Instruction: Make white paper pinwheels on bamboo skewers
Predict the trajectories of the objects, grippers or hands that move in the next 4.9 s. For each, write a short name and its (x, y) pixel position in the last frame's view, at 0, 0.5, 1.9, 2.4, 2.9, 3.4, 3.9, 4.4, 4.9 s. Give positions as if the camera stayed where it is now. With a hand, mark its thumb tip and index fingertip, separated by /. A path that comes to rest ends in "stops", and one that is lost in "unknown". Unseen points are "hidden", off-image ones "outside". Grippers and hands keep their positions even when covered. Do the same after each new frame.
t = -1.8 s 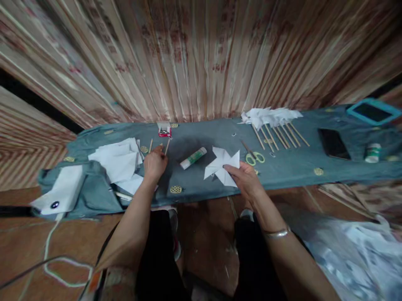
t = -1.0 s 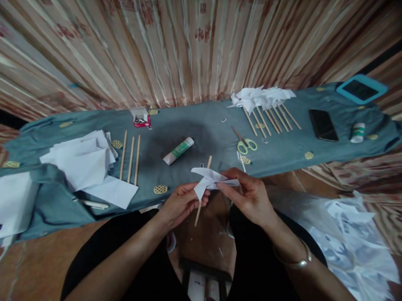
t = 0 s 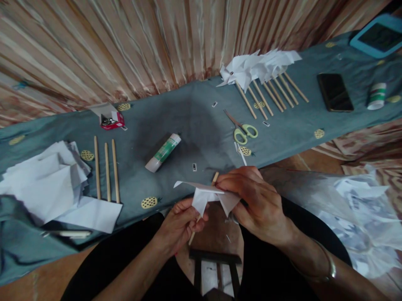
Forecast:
white paper pinwheel: (210, 194) (213, 192) (216, 190) (218, 183) (214, 173) (206, 175) (205, 178) stops
bamboo skewer: (203, 210) (204, 210) (205, 211) (203, 212) (199, 210) (198, 220) (204, 221) stops
left hand: (204, 209)/(206, 208) (205, 206)/(203, 212) (206, 208)/(206, 217) (209, 206)/(211, 212) (207, 201)/(209, 200) (205, 206)/(206, 206) (207, 204)/(208, 209) (208, 205)/(209, 208) (210, 206)/(211, 208)
right hand: (231, 193)/(217, 193) (234, 193)/(221, 192) (238, 191)/(225, 189) (227, 187)/(225, 184) (216, 176)/(213, 170) (204, 178)/(207, 176) (207, 180)/(207, 179) (206, 182)/(208, 179) (205, 183)/(210, 177)

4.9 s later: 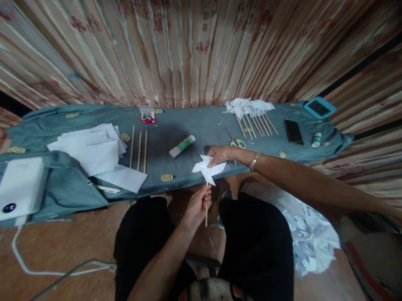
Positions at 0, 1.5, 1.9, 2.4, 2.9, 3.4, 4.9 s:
white paper pinwheel: (208, 168) (207, 167) (208, 163) (215, 141) (218, 141) (227, 146) (222, 134)
bamboo skewer: (207, 196) (207, 196) (206, 194) (212, 175) (213, 170) (218, 175) (207, 151)
small metal thumbtack: hidden hidden (210, 163) (217, 140) (219, 140) (229, 147) (223, 135)
left hand: (210, 186)/(211, 187) (210, 186)/(211, 187) (209, 185)/(211, 186) (210, 165)/(216, 165) (212, 163)/(218, 162) (222, 167)/(223, 169) (215, 150)/(212, 154)
right hand: (209, 171)/(212, 168) (206, 172)/(211, 168) (215, 156)/(218, 158) (229, 154)/(221, 156) (231, 154)/(225, 157) (236, 147)/(232, 147) (224, 138)/(224, 135)

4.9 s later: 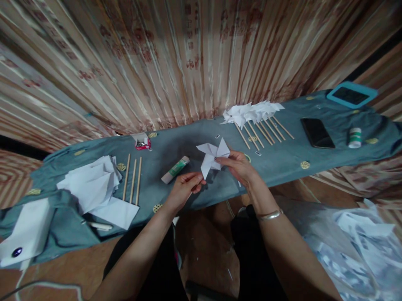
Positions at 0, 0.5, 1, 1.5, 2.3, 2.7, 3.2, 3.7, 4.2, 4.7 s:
white paper pinwheel: (213, 156) (209, 156) (210, 159) (206, 164) (199, 165) (197, 164) (199, 162) (193, 161) (195, 162) (198, 163)
small metal thumbtack: (215, 156) (212, 159) (210, 162) (208, 165) (200, 166) (200, 165) (201, 166) stops
left hand: (205, 177)/(206, 180) (196, 171)/(199, 175) (196, 172)/(199, 171) (196, 163)/(201, 163) (199, 166)/(200, 166) (198, 164)/(199, 167) (200, 164)/(201, 167) (193, 160)/(193, 161) (196, 163)/(195, 163) (199, 165)/(200, 164)
right hand: (215, 161)/(216, 156) (210, 157)/(213, 156) (210, 160)/(211, 157) (208, 166)/(208, 161) unknown

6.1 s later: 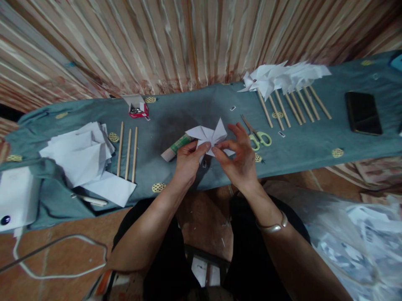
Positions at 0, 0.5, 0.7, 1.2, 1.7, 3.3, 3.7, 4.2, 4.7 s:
white paper pinwheel: (209, 140) (193, 130) (194, 130) (194, 132) (197, 135) (212, 139) stops
small metal thumbtack: (213, 146) (221, 147) (221, 145) hidden hidden hidden hidden hidden hidden
left hand: (212, 143)/(211, 142) (195, 132)/(194, 132) (194, 131)/(193, 131) (195, 133)/(194, 134) (199, 136)/(197, 137) (213, 144)/(214, 145) stops
right hand: (215, 148)/(217, 151) (238, 140)/(233, 139) (225, 146)/(221, 145) (214, 155)/(212, 155) (218, 155)/(214, 156) (216, 146)/(216, 145) stops

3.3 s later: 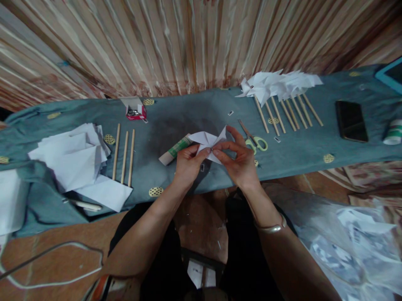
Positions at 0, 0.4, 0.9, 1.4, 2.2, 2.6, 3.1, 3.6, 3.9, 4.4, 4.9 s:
left hand: (211, 149)/(212, 150) (211, 150)/(212, 150) (213, 150)/(213, 150) (213, 149)/(212, 151) (211, 149)/(211, 148) (212, 149)/(210, 153) (213, 150)/(210, 149) (213, 150)/(209, 151) (213, 150)/(208, 153) (211, 151)/(205, 157) (211, 151)/(206, 156)

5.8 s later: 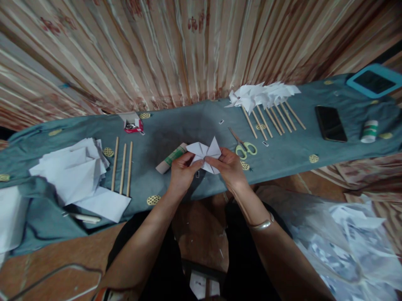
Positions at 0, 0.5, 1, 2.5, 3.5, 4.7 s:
white paper pinwheel: (205, 156) (204, 156) (210, 152) (236, 140) (224, 193) (217, 196)
bamboo skewer: hidden hidden hidden (166, 157) (217, 188) (213, 189)
left hand: (206, 162)/(203, 155) (205, 160)/(202, 155) (206, 157)/(202, 153) (174, 155)/(176, 150) (223, 187)/(221, 184) (217, 187)/(219, 187)
right hand: (205, 158)/(208, 153) (204, 159)/(208, 154) (207, 156)/(211, 151) (238, 145)/(240, 138) (243, 190)/(238, 187) (238, 196)/(231, 185)

